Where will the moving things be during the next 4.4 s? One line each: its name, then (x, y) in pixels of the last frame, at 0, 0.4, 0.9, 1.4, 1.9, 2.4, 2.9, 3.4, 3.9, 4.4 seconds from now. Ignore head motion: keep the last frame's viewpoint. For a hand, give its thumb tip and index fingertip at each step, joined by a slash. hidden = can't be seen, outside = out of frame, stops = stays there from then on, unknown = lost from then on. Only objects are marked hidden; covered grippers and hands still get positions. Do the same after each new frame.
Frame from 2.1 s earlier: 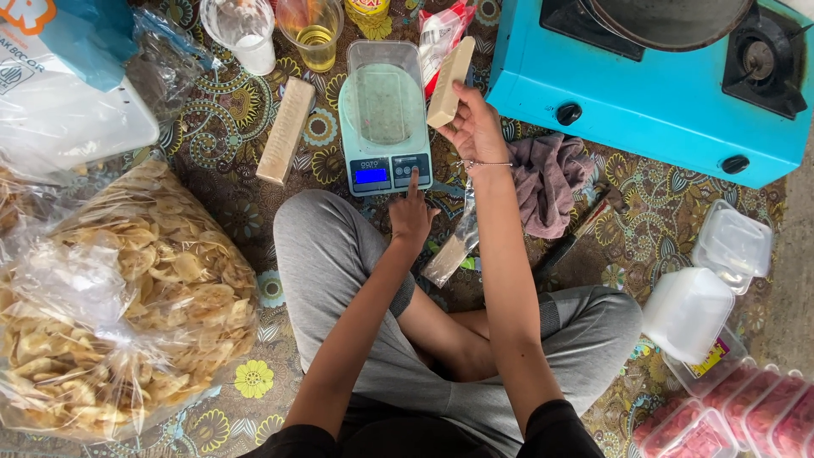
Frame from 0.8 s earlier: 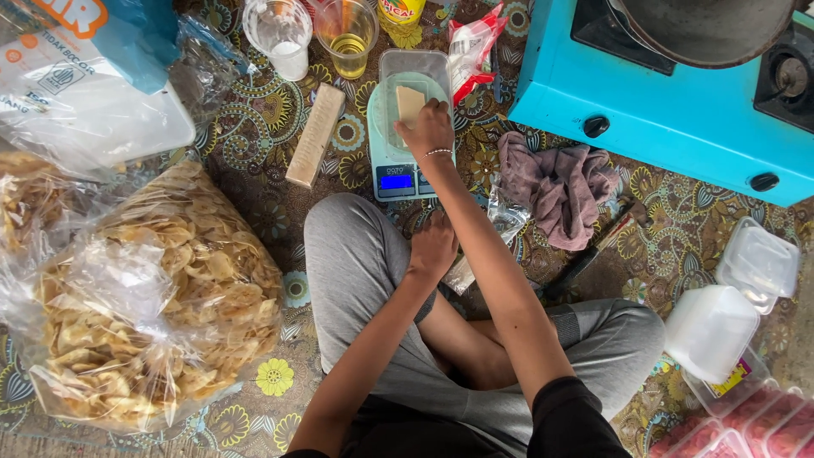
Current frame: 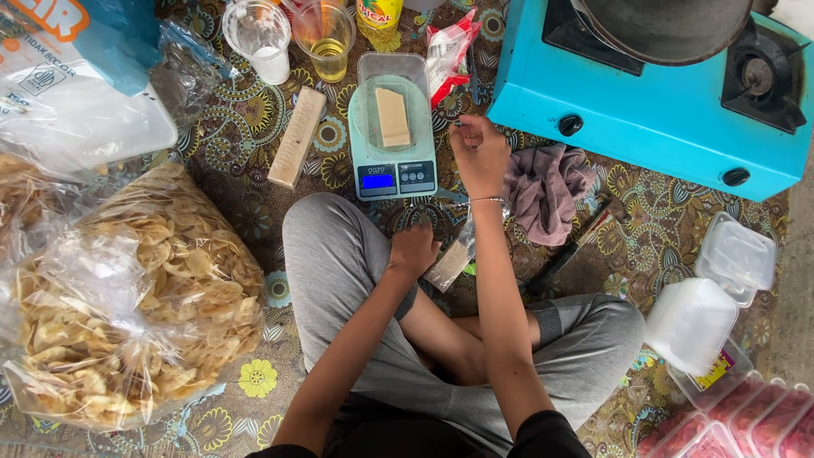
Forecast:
long plastic-wrapped beige bar: (298, 137) (298, 137) (298, 137) (298, 137) (298, 137) (300, 138) (293, 127) (482, 205) (564, 264) (533, 250)
hammer with black grip: (576, 242) (576, 242) (576, 242) (576, 242) (576, 242) (587, 245) (575, 242) (599, 253) (648, 262) (628, 259)
left hand: (438, 244)/(423, 229) (437, 239)/(423, 228) (408, 198)/(400, 187) (411, 216)/(401, 205) (421, 222)/(402, 204) (310, 170)/(277, 150) (297, 164)/(292, 158) (455, 239)/(451, 203) (538, 294)/(536, 261) (504, 253)/(512, 228)
right hand: (455, 128)/(461, 118) (466, 142)/(472, 134) (487, 194)/(490, 190) (461, 253)/(479, 257) (488, 254)/(498, 257) (536, 257)/(556, 256) (540, 266)/(568, 270) (567, 261)/(568, 270) (611, 273)/(601, 284) (599, 264)/(585, 272)

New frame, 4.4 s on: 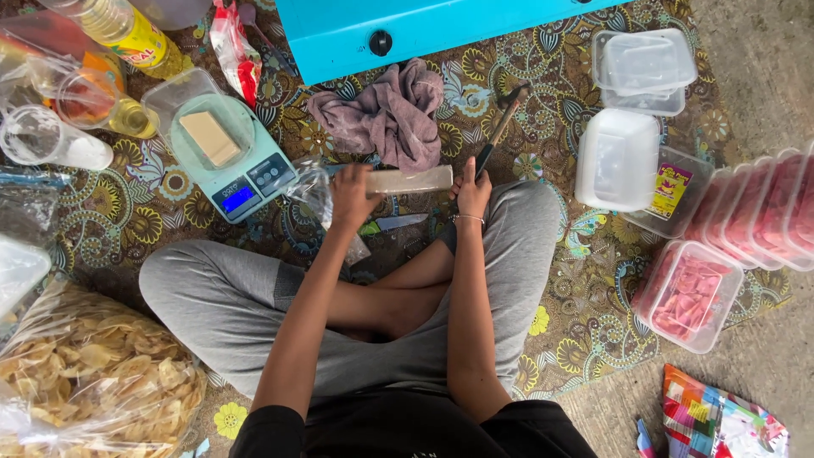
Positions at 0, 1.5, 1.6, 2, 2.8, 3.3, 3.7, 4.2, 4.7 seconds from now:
long plastic-wrapped beige bar: (407, 181) (305, 152) (286, 137) (323, 231) (297, 299) (308, 316) (304, 307) (302, 293) (257, 266)
hammer with black grip: (493, 137) (475, 151) stops
left hand: (383, 198)/(375, 171) (301, 256)/(357, 226) (284, 268)/(345, 222) (273, 338)/(355, 277) (241, 352)/(334, 325) (240, 363)/(340, 324) (246, 356)/(333, 335) (255, 354)/(339, 312) (192, 361)/(281, 218)
right hand: (472, 158)/(468, 173) (321, 308)/(326, 264) (304, 321)/(312, 288) (360, 207)/(377, 140) (417, 211)/(376, 155) (437, 248)/(389, 189) (423, 232)/(383, 185) (400, 194)/(378, 172) (389, 236)/(375, 181)

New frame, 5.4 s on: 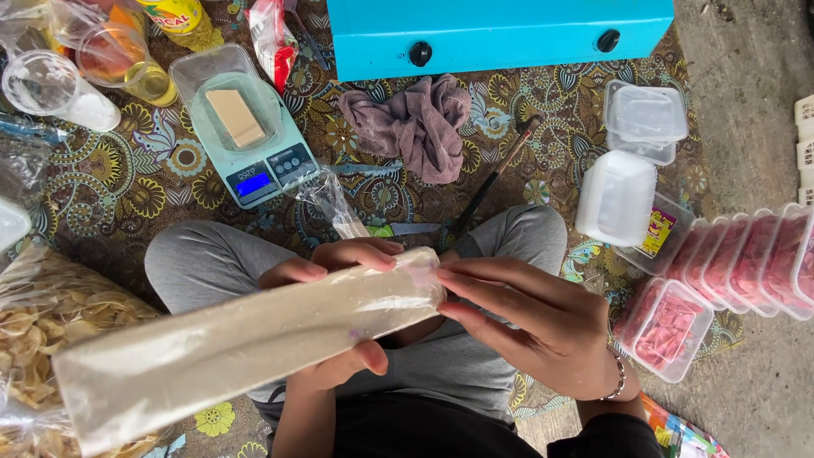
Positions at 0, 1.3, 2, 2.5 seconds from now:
long plastic-wrapped beige bar: (261, 341) (307, 309) (290, 280) (299, 274)
left hand: (377, 370)/(322, 280) (399, 289)/(359, 240) (395, 279)/(349, 236) (381, 266)/(342, 237)
right hand: (448, 315)/(445, 280) (410, 287)/(413, 260) (407, 244)/(411, 244) (433, 235)/(434, 251)

